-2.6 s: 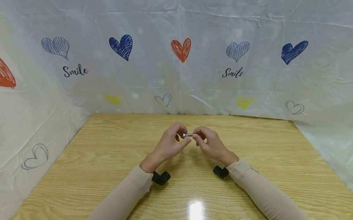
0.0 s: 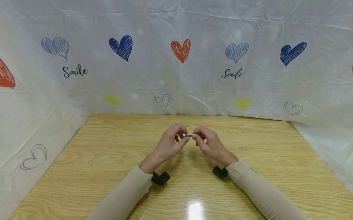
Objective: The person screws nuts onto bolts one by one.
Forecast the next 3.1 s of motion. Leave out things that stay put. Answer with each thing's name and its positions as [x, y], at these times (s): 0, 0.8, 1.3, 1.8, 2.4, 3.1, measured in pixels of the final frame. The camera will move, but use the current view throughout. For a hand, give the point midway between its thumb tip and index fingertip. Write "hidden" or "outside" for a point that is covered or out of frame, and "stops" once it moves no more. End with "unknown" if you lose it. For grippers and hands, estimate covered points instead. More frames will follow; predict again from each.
left hand: [178, 135] [177, 135] [176, 136] [176, 137] [175, 140] [173, 140]

